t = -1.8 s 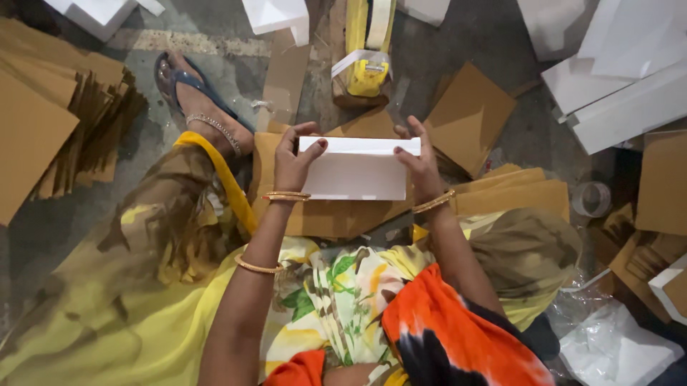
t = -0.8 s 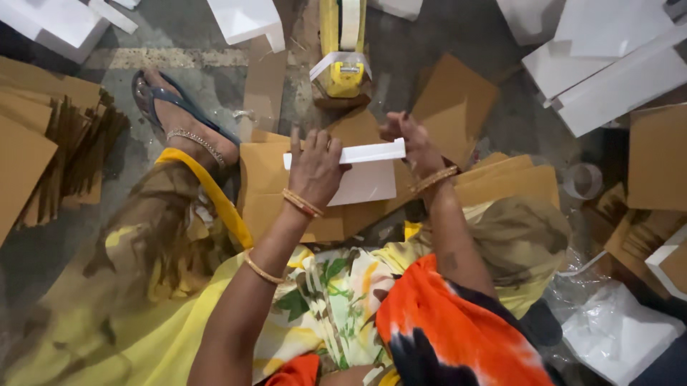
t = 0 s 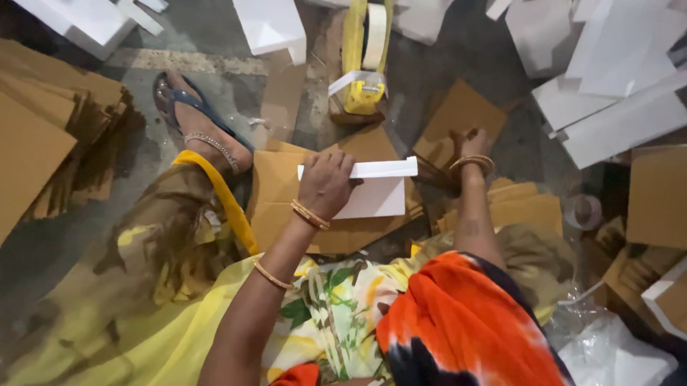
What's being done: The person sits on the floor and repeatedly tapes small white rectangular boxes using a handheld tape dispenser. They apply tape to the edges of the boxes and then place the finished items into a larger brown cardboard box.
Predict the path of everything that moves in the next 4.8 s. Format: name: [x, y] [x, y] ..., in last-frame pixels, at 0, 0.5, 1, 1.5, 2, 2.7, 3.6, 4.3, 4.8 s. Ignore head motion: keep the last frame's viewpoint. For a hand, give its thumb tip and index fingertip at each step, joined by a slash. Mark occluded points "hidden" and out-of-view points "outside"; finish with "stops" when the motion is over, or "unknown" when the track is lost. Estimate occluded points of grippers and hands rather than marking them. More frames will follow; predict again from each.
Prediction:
white L-shaped foam piece: [363, 184] [362, 185] [361, 183] [316, 209] [371, 168] [360, 166] [338, 158] [334, 152] [335, 147]
folded brown cardboard liner: [459, 123] [464, 116] [457, 131] [355, 190] [345, 202] [353, 197] [337, 190] [332, 183] [332, 183]
left hand: [362, 180]/[350, 165] [361, 179]/[349, 164] [360, 177]/[348, 162] [351, 161]/[348, 148] [366, 179]/[349, 166] [344, 179]/[346, 163] [325, 171]/[326, 150] [326, 154]/[326, 148] [326, 150]/[327, 142]
right hand: [447, 130]/[468, 127] [446, 112]/[471, 110] [470, 126]/[476, 120] [382, 219]/[366, 197] [367, 225]/[363, 207] [390, 175]/[400, 145] [372, 180]/[376, 149] [399, 113]/[392, 100] [378, 145]/[377, 144]

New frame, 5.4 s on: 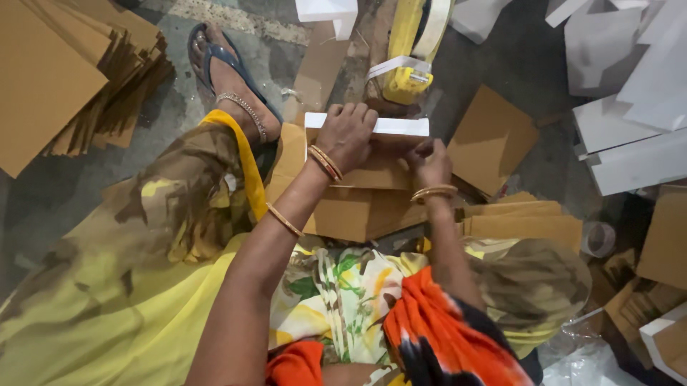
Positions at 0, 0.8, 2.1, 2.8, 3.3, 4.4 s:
white L-shaped foam piece: [378, 127] [380, 129] [413, 149] [437, 142] [437, 145] [421, 159]
folded brown cardboard liner: [374, 164] [375, 166] [401, 179] [429, 172] [429, 173] [412, 187]
left hand: [367, 135]/[370, 123] [367, 135]/[372, 126] [361, 139]/[372, 130] [386, 137]/[396, 122] [397, 146]/[394, 126] [373, 166]/[387, 141]
right hand: [408, 152]/[420, 150] [408, 113]/[423, 72] [482, 134]/[471, 116] [392, 163]/[390, 159] [386, 162]/[383, 157] [396, 128]/[392, 109]

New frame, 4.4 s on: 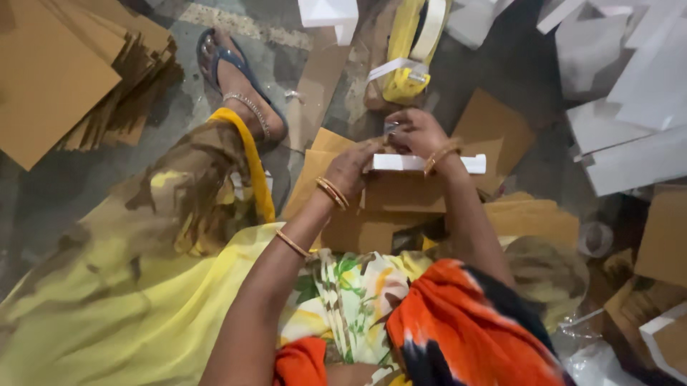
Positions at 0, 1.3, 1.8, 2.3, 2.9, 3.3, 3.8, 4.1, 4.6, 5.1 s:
white L-shaped foam piece: [419, 163] [415, 161] [385, 132] [381, 148] [385, 135] [386, 137] [384, 137] [387, 150] [392, 169] [403, 160]
folded brown cardboard liner: [410, 191] [409, 191] [389, 162] [376, 179] [379, 170] [378, 172] [376, 172] [378, 182] [378, 199] [397, 191]
brown cardboard backing sheet: hidden [401, 142] [389, 117] [383, 137] hidden hidden hidden hidden hidden hidden
left hand: [372, 171]/[385, 146] [381, 176]/[373, 141] [374, 148]/[380, 122] [366, 155]/[373, 135] [374, 140]/[381, 124] [372, 145]/[381, 126] [371, 143]/[381, 126] [375, 157]/[385, 140] [379, 171]/[392, 156] [363, 160]/[375, 141]
right hand: [393, 134]/[390, 115] [406, 169]/[414, 146] [443, 170]/[458, 152] [426, 67]/[424, 70] [401, 161]/[400, 155] [419, 157]/[428, 137] [410, 111]/[423, 76] [409, 142]/[406, 113] [422, 163]/[428, 141] [452, 158]/[444, 132]

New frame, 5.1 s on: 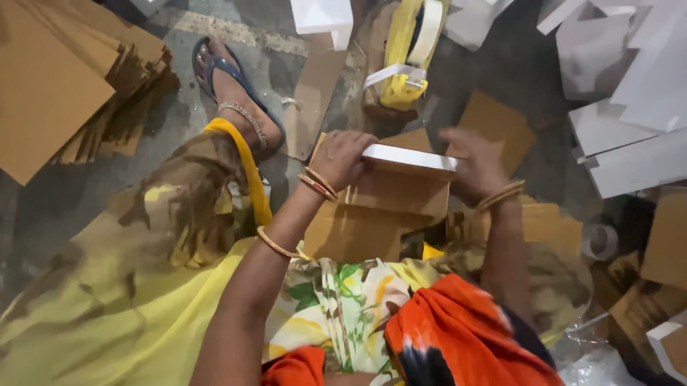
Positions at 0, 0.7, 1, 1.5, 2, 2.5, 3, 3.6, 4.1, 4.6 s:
white L-shaped foam piece: [403, 158] [430, 138] [432, 138] [433, 138] [414, 150] [412, 160] [418, 162] [417, 164] [447, 138] hidden
folded brown cardboard liner: [397, 189] [422, 170] [426, 169] [416, 172] [408, 183] [408, 190] [409, 191] [410, 193] [431, 174] hidden
brown cardboard backing sheet: hidden hidden hidden hidden hidden hidden [356, 219] [356, 219] [356, 219] [362, 204]
left hand: [363, 158]/[374, 139] [384, 141]/[389, 124] [396, 149]/[395, 129] [387, 148]/[393, 129] [374, 156]/[388, 135] [370, 172]/[379, 149] [377, 172]/[378, 149] [380, 172]/[386, 149] [365, 180]/[351, 142] [331, 178]/[312, 147]
right hand: [452, 156]/[445, 130] [400, 158]/[398, 155] [394, 160]/[392, 157] [419, 132]/[430, 113] [402, 122]/[421, 79] [393, 135]/[395, 129] [394, 147]/[390, 145] [394, 129]/[398, 113] [478, 172]/[484, 149] [457, 126]/[480, 59]

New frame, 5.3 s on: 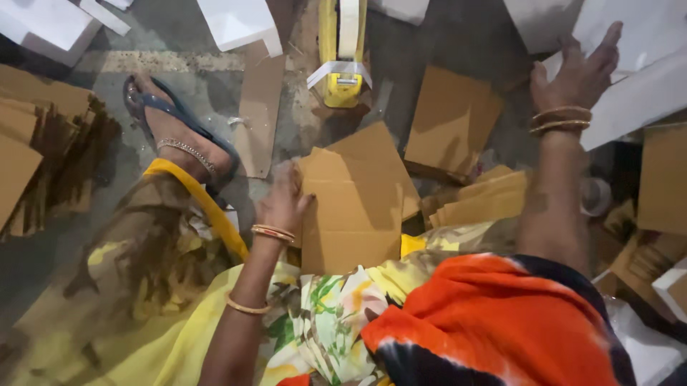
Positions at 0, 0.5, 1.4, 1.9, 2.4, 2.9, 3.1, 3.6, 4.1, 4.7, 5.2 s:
white L-shaped foam piece: [623, 38] [599, 64] [328, 220] [333, 202] [337, 196] [334, 186] [331, 180] [334, 171] [323, 189] [333, 174] [323, 174]
brown cardboard backing sheet: [346, 209] [330, 206] [291, 161] [314, 152] [322, 151] [325, 143] hidden hidden hidden hidden hidden
folded brown cardboard liner: [452, 121] [452, 121] [452, 121] [452, 121] [452, 121] [452, 121] [452, 121] [459, 111] [489, 79] [318, 214] [323, 209]
left hand: [313, 197]/[291, 165] [350, 208]/[347, 177] [336, 163]/[319, 130] [327, 174]/[334, 160] [331, 183]/[298, 135] [333, 168]/[322, 144] [341, 165]/[332, 143] [345, 165]/[338, 141] [346, 163]/[334, 140] [350, 164]/[339, 148] [333, 169]/[331, 153]
right hand: [541, 73]/[571, 47] [627, 62]/[623, 67] [393, 218]/[384, 190] [395, 173]/[416, 141] [382, 166]/[391, 123] [375, 156]/[384, 126] [393, 142]/[384, 117] [438, 112]/[454, 105] [476, 123]/[484, 105] [358, 221]/[344, 196] [396, 172]/[392, 166]

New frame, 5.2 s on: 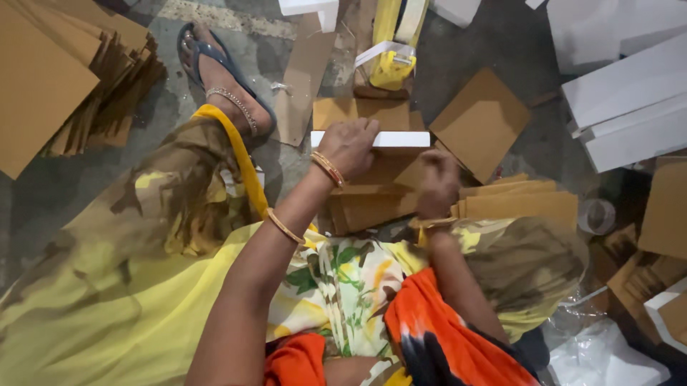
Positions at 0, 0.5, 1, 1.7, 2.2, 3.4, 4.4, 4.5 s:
white L-shaped foam piece: [381, 139] [379, 137] [371, 121] [371, 119] [369, 114] [370, 117] [400, 143] [403, 139]
folded brown cardboard liner: [378, 172] [378, 170] [369, 155] [369, 150] [365, 152] [367, 151] [387, 178] [389, 174]
left hand: [368, 149]/[369, 133] [369, 146]/[370, 131] [358, 128]/[361, 115] [358, 124]/[362, 111] [356, 123]/[359, 112] [359, 125]/[362, 111] [360, 144]/[367, 127] [354, 144]/[359, 125]
right hand: [427, 162]/[423, 156] [415, 140]/[420, 114] [399, 135]/[405, 117] [415, 50]/[412, 52] [396, 140]/[396, 139] [394, 97]/[410, 54] [427, 164]/[435, 141] [436, 161]/[443, 140]

